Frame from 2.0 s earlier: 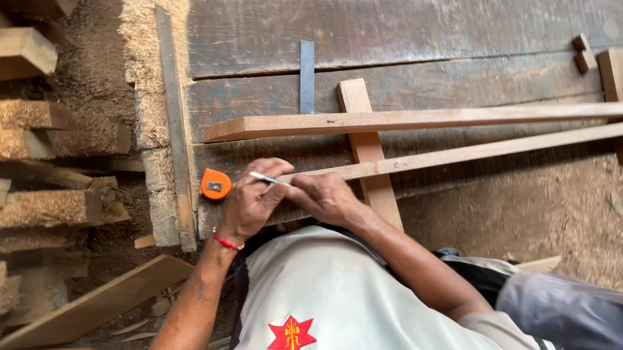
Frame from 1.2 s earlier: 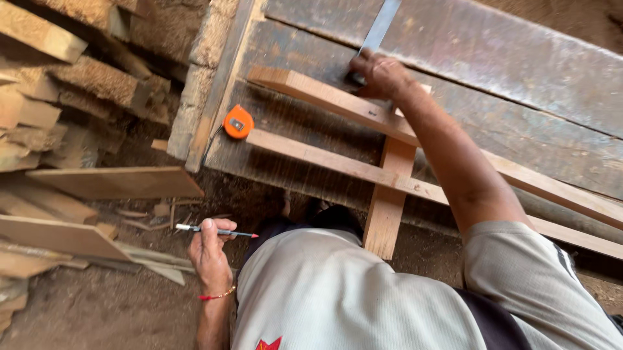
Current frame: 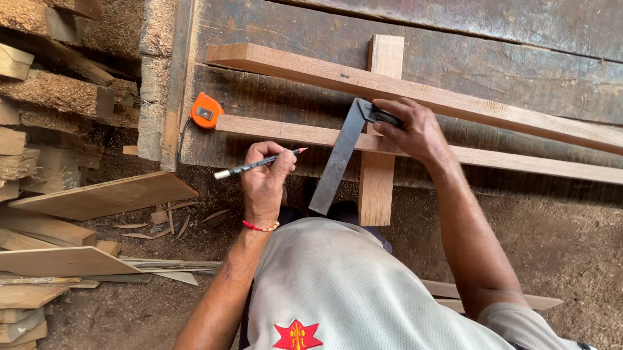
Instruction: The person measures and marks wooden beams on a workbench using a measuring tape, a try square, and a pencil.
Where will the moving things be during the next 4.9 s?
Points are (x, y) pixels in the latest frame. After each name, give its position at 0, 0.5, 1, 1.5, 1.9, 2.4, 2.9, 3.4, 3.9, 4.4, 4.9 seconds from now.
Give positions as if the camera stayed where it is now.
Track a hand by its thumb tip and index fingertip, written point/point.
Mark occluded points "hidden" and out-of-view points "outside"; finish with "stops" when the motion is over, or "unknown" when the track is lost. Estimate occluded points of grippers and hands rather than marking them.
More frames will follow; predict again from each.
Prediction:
dark pencil with red tip: (260, 162) (288, 161) (304, 162) (305, 161) (305, 161) (308, 160) (312, 164) (316, 171) (307, 186) (292, 184) (289, 180)
metal try square: (346, 144) (342, 153) (344, 157) (345, 157) (346, 157) (345, 158) (345, 159) (345, 158) (344, 156) (336, 157) (334, 158)
left hand: (286, 153)/(283, 152) (313, 148)/(312, 138) (323, 146)/(322, 134) (324, 148)/(323, 136) (325, 148)/(323, 136) (327, 147)/(325, 134) (330, 150)/(330, 136) (330, 152)/(329, 139) (320, 172)/(320, 161) (309, 168)/(307, 154) (307, 162)/(304, 149)
right hand: (376, 127)/(376, 105) (370, 136)/(360, 121) (370, 145)/(357, 128) (371, 146)/(359, 128) (371, 146)/(359, 128) (370, 145)/(358, 129) (369, 147)/(357, 130) (367, 146)/(356, 129) (367, 144)/(355, 127) (364, 141)/(352, 128) (363, 142)/(349, 128)

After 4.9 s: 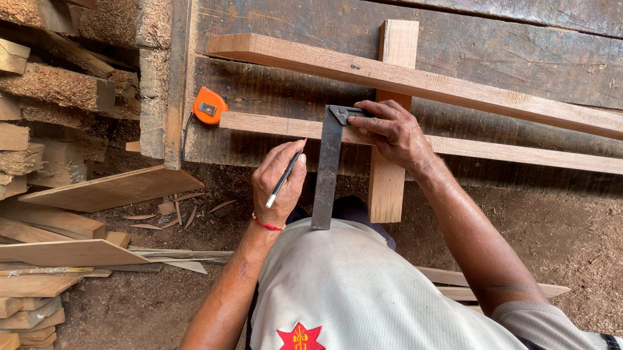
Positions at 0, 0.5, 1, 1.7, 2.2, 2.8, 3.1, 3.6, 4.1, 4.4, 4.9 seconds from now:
dark pencil with red tip: (285, 175) (301, 166) (308, 159) (284, 184) (279, 181) (288, 175) stops
metal try square: (329, 154) (329, 153) (331, 155) (308, 156) (298, 160) stops
left hand: (304, 156)/(301, 143) (318, 148)/(318, 134) (321, 141)/(321, 126) (298, 168)/(297, 154) (295, 163)/(292, 150) (302, 156)/(301, 141) stops
right hand: (365, 134)/(350, 120) (365, 133)/(352, 119) (364, 133)/(352, 120) (355, 134)/(343, 121) (356, 141)/(340, 125) (354, 138)/(338, 124) (354, 140)/(338, 126) stops

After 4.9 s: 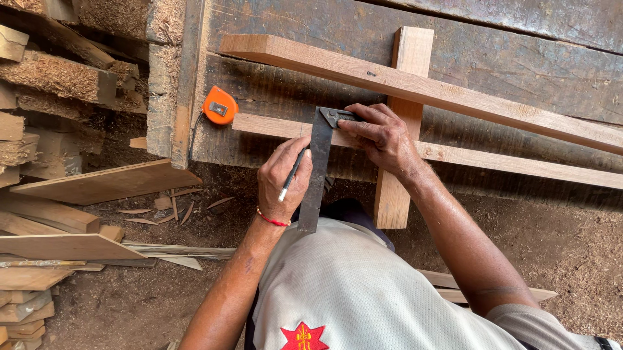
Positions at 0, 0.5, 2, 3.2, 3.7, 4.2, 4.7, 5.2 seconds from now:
dark pencil with red tip: (293, 173) (296, 163) (316, 136) (492, 193) (419, 175) (436, 183) (479, 177) (475, 174)
metal try square: (318, 156) (319, 157) (499, 57) stops
orange tape measure: (220, 106) (220, 106) (220, 106) (209, 86) (396, 184) (424, 189) (385, 156) (383, 155)
left hand: (307, 151)/(306, 136) (311, 143)/(310, 128) (299, 157)/(306, 162) (229, 98)/(189, 67) (373, 173)/(371, 166) (328, 158)/(325, 162) (324, 138)/(323, 142) (332, 140)/(330, 146)
right hand: (354, 141)/(341, 122) (355, 144)/(341, 124) (487, 133)/(486, 126) (460, 188)/(471, 174) (374, 195)/(399, 169) (427, 193)/(420, 175) (457, 180)/(461, 172) (456, 177)/(457, 171)

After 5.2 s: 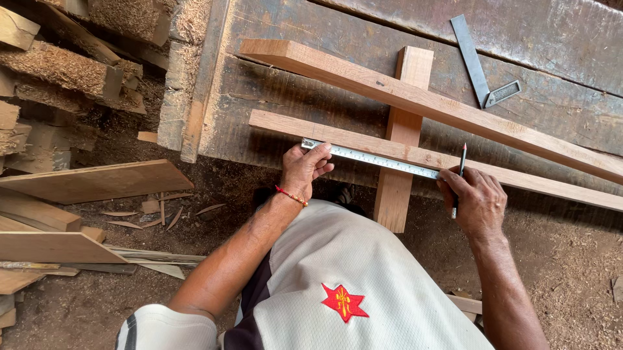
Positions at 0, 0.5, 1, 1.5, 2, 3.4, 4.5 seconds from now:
dark pencil with red tip: (458, 179) (460, 179) (462, 180) (463, 179) (464, 179) (466, 173) (543, 247)
orange tape measure: (375, 159) (374, 159) (375, 160) (375, 162) (375, 162) (379, 160) (420, 187)
left hand: (327, 144)/(325, 150) (329, 146)/(329, 154) (328, 147)/(330, 155) (330, 149)/(332, 156) (330, 149)/(331, 156) (333, 147)/(332, 154) (311, 123)/(310, 132)
right hand: (441, 182)/(442, 176) (443, 182)/(442, 174) (444, 183)/(444, 174) (444, 182)/(445, 175) (444, 183)/(445, 176) (448, 180)/(449, 172) (518, 251)/(525, 233)

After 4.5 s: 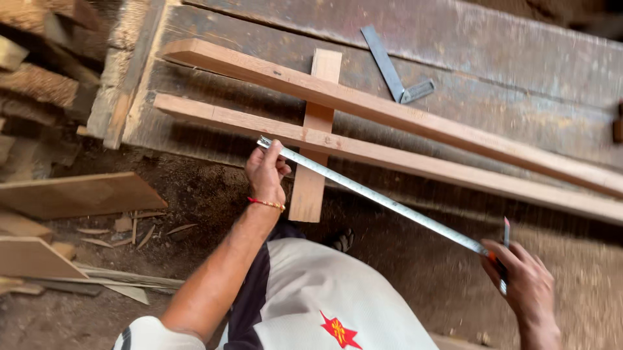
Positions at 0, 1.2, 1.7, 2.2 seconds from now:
dark pencil with red tip: (505, 255) (503, 199) (499, 198) (498, 203)
orange tape measure: (385, 201) (366, 157) (360, 153) (360, 154)
left hand: (279, 142)/(279, 151) (318, 144)/(318, 163) (314, 144)/(309, 160) (315, 146)/(309, 162)
right hand: (483, 261)/(488, 243) (481, 213)/(482, 197) (476, 208)/(479, 198) (476, 208)/(478, 200)

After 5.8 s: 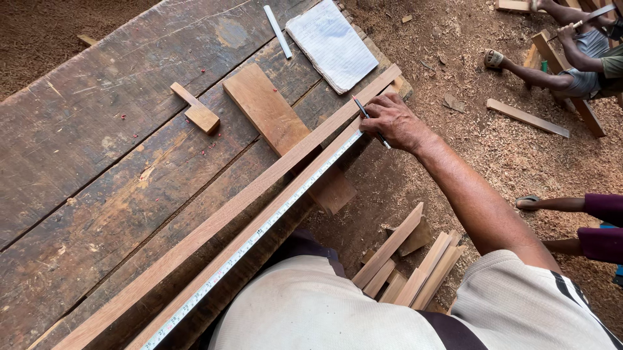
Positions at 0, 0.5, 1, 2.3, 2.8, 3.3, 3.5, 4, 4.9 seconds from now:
dark pencil with red tip: (371, 122) (372, 122) (367, 123) (162, 256) (309, 164) (355, 104) (353, 104) (345, 110) (345, 112)
orange tape measure: (268, 226) (264, 230) (227, 243) outside (171, 347) (214, 236) (212, 239) (208, 240) (205, 242)
right hand: (366, 131)/(364, 128) (369, 133)/(364, 130) (355, 145)/(356, 133) (153, 278)/(139, 261) (301, 178)/(297, 179) (344, 116)/(344, 114) (342, 118)/(342, 113) (338, 122)/(338, 117) (337, 121)/(339, 119)

